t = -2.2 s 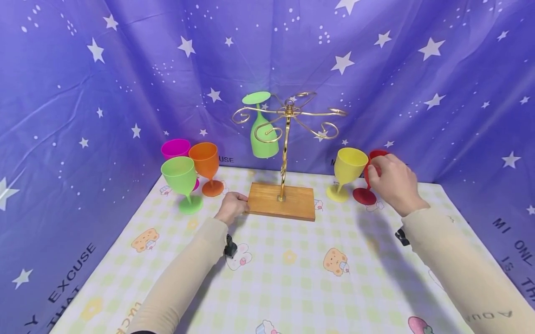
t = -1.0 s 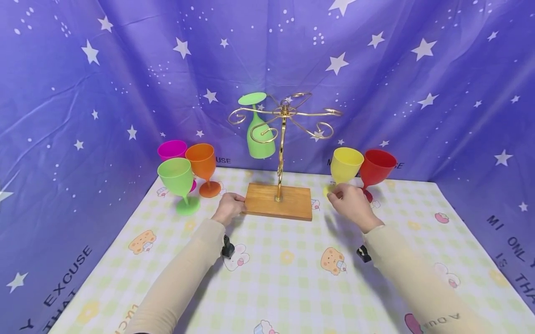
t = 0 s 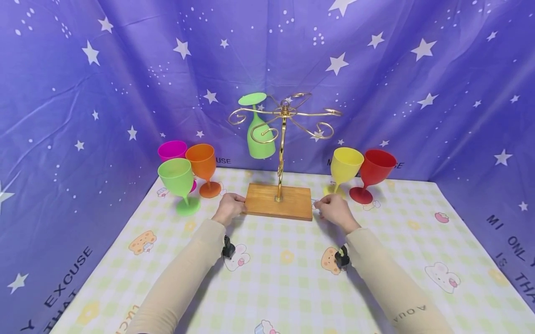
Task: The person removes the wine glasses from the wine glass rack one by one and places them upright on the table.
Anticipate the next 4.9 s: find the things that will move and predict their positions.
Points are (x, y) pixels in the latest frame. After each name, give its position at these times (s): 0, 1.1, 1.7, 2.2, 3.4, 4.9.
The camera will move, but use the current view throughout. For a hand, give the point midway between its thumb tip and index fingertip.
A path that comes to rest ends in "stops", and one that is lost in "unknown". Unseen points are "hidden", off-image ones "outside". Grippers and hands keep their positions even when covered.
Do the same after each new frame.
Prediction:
left hand: (253, 206) (252, 206) (253, 206) (249, 195) (244, 118) (248, 104)

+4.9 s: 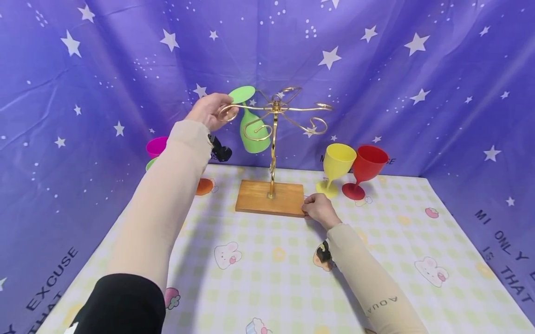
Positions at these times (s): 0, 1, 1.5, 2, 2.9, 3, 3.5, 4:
green plastic wine glass: (252, 126) (244, 131) (242, 131) (241, 127) (240, 122) (242, 122) (247, 124) (246, 125)
left hand: (239, 100) (234, 99) (233, 95) (237, 91) (242, 83) stops

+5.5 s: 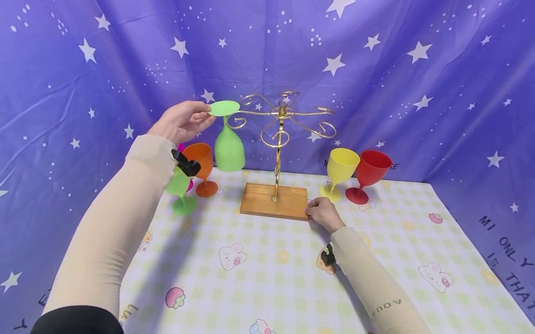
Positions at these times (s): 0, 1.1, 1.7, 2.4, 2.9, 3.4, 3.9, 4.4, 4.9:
green plastic wine glass: (228, 142) (216, 156) (226, 172) (240, 184) (250, 191) (254, 192) (266, 192) (273, 194) (278, 199)
left hand: (216, 106) (203, 124) (214, 142) (229, 156) (239, 163) (244, 165) (255, 166) (258, 170) (255, 179)
right hand: (314, 210) (314, 210) (315, 210) (315, 210) (314, 210) (314, 208) (307, 200) (300, 202) (307, 203)

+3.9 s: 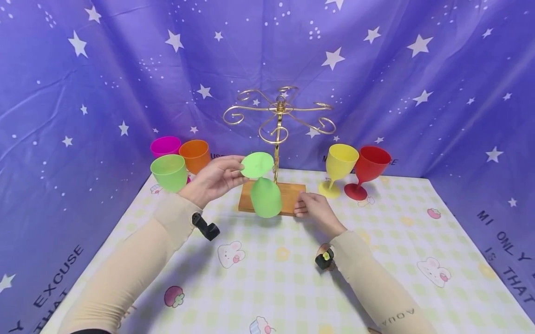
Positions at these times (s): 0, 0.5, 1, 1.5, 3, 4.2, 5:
green plastic wine glass: (264, 190) (271, 192) (277, 196) (287, 198) (336, 194) (355, 186) (364, 181)
left hand: (253, 163) (256, 167) (253, 176) (254, 187) (248, 198) stops
right hand: (305, 197) (298, 199) (306, 200) (317, 196) (365, 188) (380, 177) (387, 171)

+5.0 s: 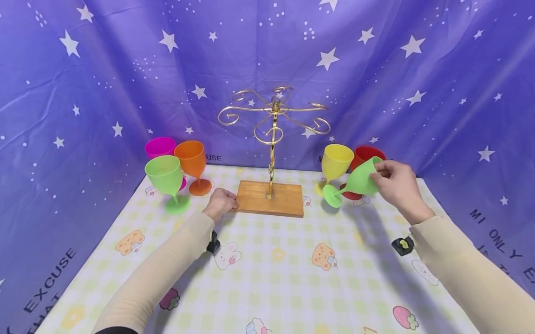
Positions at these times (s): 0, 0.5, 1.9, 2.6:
right hand: (382, 171) (375, 175) (367, 181) (367, 180)

